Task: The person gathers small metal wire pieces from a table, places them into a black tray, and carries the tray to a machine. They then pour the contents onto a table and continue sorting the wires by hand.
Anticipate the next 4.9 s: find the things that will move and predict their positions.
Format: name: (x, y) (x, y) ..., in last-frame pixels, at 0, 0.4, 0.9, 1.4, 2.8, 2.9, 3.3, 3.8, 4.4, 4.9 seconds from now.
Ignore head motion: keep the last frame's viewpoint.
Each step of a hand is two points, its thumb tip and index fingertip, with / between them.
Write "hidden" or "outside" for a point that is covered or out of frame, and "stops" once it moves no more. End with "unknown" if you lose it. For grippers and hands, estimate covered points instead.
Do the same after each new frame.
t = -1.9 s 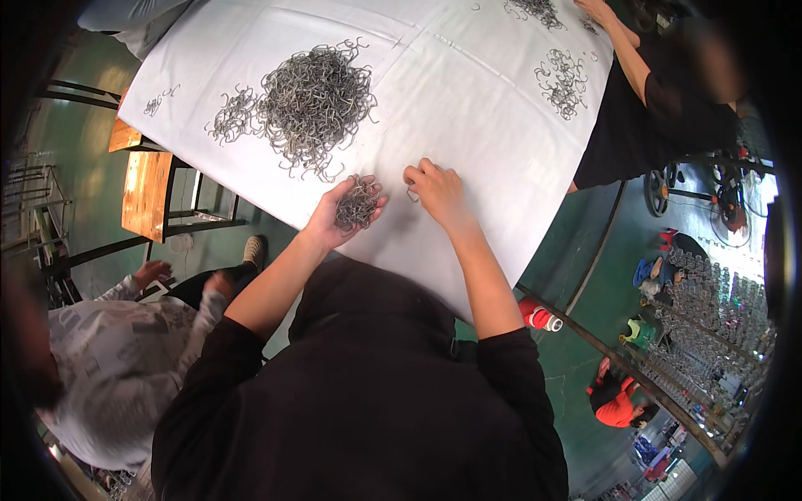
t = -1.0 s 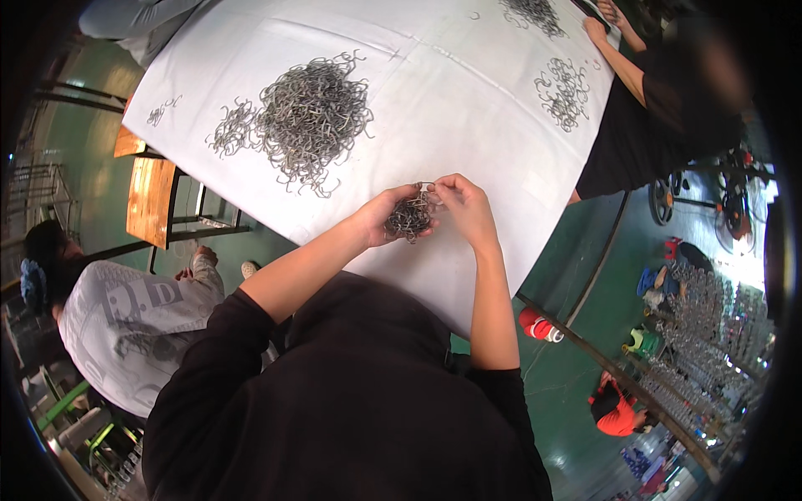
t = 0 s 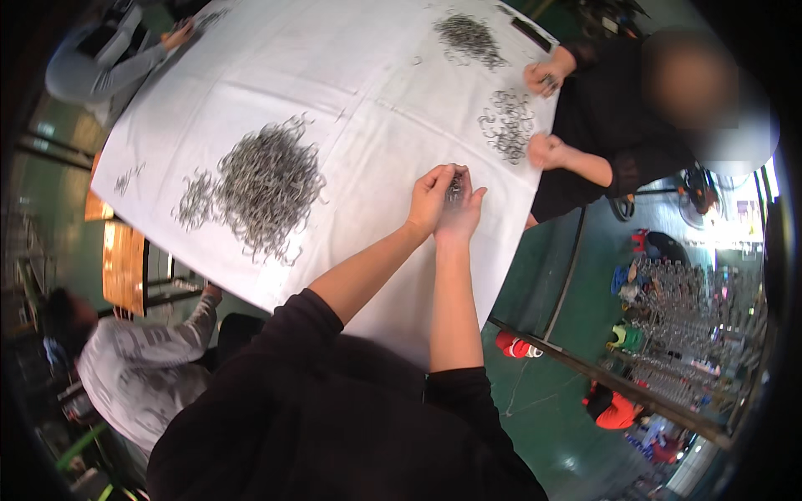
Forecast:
bunch of small metal wire hooks: (455, 190) (462, 197) (440, 223) (448, 219) (453, 237) (454, 237) (457, 227) (458, 222) (460, 229) (467, 216)
left hand: (447, 165)/(461, 172) (451, 167)/(469, 173) (419, 183)/(447, 191) (437, 182)/(456, 191) (461, 223)/(473, 217) (460, 225)/(472, 218) (456, 199)/(460, 183) (453, 197)/(469, 196) (453, 196)/(471, 200) (457, 188)/(478, 193)
right hand: (488, 194)/(463, 171) (493, 200)/(480, 180) (484, 239)/(468, 210) (479, 219)/(470, 198) (471, 232)/(461, 209) (471, 234)/(461, 210) (481, 227)/(474, 206) (480, 222)/(472, 203) (484, 230)/(477, 210) (491, 220)/(482, 203)

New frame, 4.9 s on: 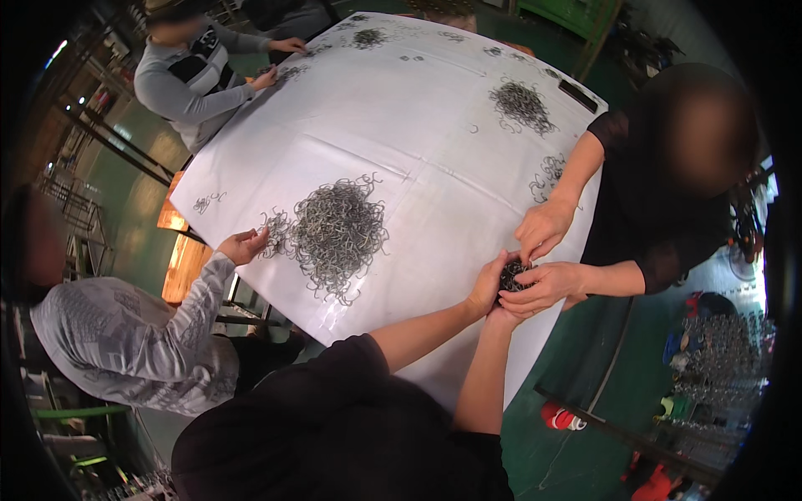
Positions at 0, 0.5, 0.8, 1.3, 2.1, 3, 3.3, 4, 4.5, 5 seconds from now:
bunch of small metal wire hooks: (514, 276) (513, 283) (506, 288) (471, 302) outside outside outside hidden hidden hidden
left hand: (504, 248)/(525, 254) (505, 253)/(523, 256) (500, 263)/(515, 259) (467, 272)/(491, 269) outside outside outside unknown
right hand: (537, 280)/(530, 265) (533, 282)/(526, 267) (530, 283)/(524, 265) (497, 295)/(494, 279) outside outside outside unknown

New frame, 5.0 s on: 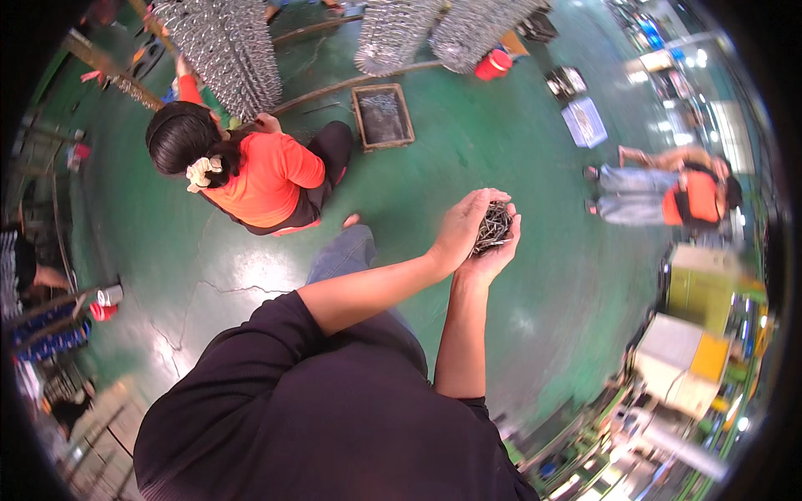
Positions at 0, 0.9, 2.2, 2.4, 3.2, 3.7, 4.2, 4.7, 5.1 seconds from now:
bunch of small metal wire hooks: (493, 225) (410, 60) (337, 119) (322, 127) (316, 122) (316, 122) (316, 122) (316, 122) hidden
left hand: (493, 193)/(508, 203) (396, 54)/(402, 50) (324, 122)/(324, 117) (311, 132)/(310, 127) (356, 122)/(354, 122) (396, 178)/(383, 171) (409, 232)/(403, 232) (422, 355)/(423, 354) (248, 378)/(243, 373)
right hand: (520, 220)/(508, 208) (411, 52)/(404, 54) (352, 88)/(340, 92) (358, 91)/(347, 97) (374, 117)/(372, 121) (434, 138)/(435, 138) (428, 125)/(427, 125) (371, 251)/(372, 244) (262, 307)/(267, 305)

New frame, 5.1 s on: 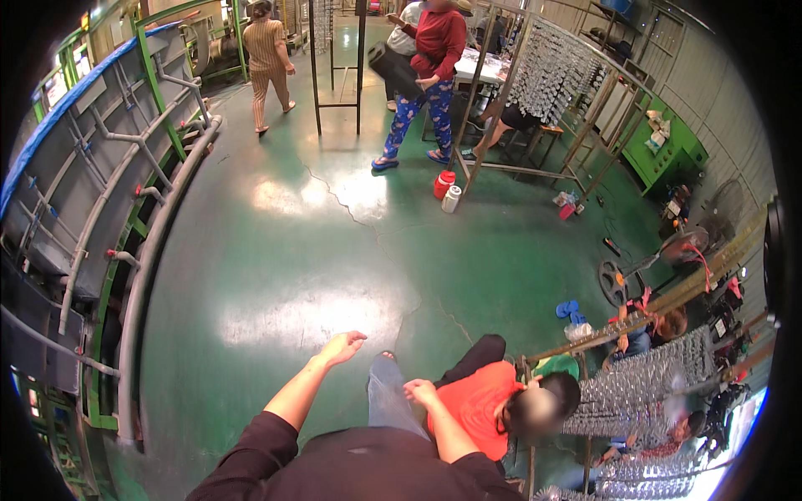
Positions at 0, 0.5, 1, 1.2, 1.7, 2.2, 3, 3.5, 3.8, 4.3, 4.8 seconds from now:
left hand: (359, 342)/(362, 336) (290, 339)/(287, 343) (395, 154)/(398, 155) (417, 138)/(421, 139) (380, 134)/(382, 136) (386, 105)/(391, 109) (369, 175)/(369, 184) (343, 255)/(345, 259) (310, 279)/(312, 280) outside outside/(325, 498)
right hand: (405, 384)/(402, 386) (413, 261)/(410, 263) (421, 218)/(419, 221) (429, 204)/(428, 208) (425, 181)/(423, 183) (421, 161)/(421, 163) (266, 267)/(265, 270) (231, 283)/(232, 285) (196, 357)/(199, 361) (168, 460)/(170, 459) outside

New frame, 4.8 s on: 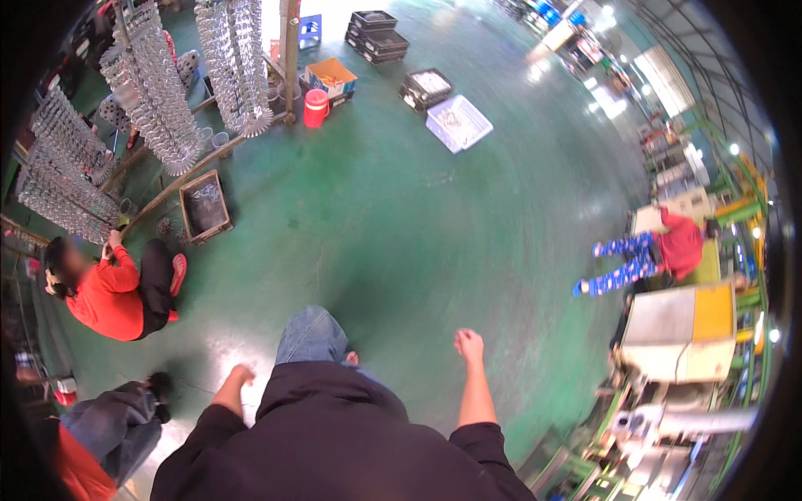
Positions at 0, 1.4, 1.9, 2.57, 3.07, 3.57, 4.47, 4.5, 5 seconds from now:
black plastic tray of wire hooks: (373, 21) (373, 21) (373, 21) (373, 21) (373, 21) (371, 29) (418, 24) (417, 24) (410, 13)
left hand: (249, 385)/(246, 383) (359, 49)/(355, 55) (390, 7)/(392, 9) (431, 18)/(431, 19) (439, 24)/(439, 26) (441, 25)/(441, 27) (430, 16)/(430, 18) (429, 14)/(428, 16) outside
right hand: (459, 331)/(457, 333) (430, 48)/(430, 50) (423, 21)/(422, 23) (384, 15)/(382, 15) (382, 14)/(381, 9) (390, 23)/(388, 23) (436, 10)/(435, 13) (435, 10)/(434, 12) (428, 3)/(425, 5)

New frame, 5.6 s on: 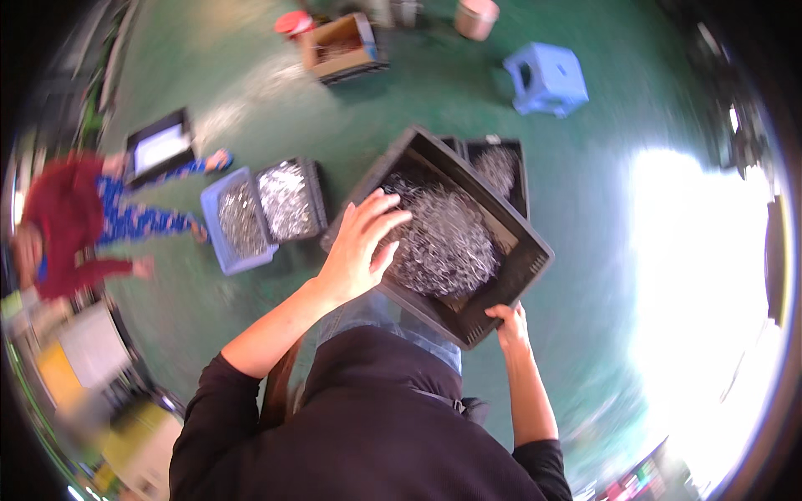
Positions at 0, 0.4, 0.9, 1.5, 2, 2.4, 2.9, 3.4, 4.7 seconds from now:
black plastic tray of wire hooks: (439, 238) (365, 311) (246, 418) (154, 401) (106, 327) (81, 254) (68, 173) (73, 97) hidden
left hand: (392, 247)/(405, 216) (311, 341)/(302, 326) (256, 459)/(253, 457) (169, 436)/(169, 437) (99, 356)/(98, 352) (73, 280)/(72, 275) (55, 191)/(56, 185) (62, 115)/(64, 113) unknown
right hand: (492, 313)/(494, 297) (457, 311)/(450, 291) (233, 384)/(228, 369) (135, 367)/(135, 361) (102, 306)/(104, 298) (76, 245)/(79, 237) (65, 167)/(69, 157) (69, 86)/(73, 80) unknown

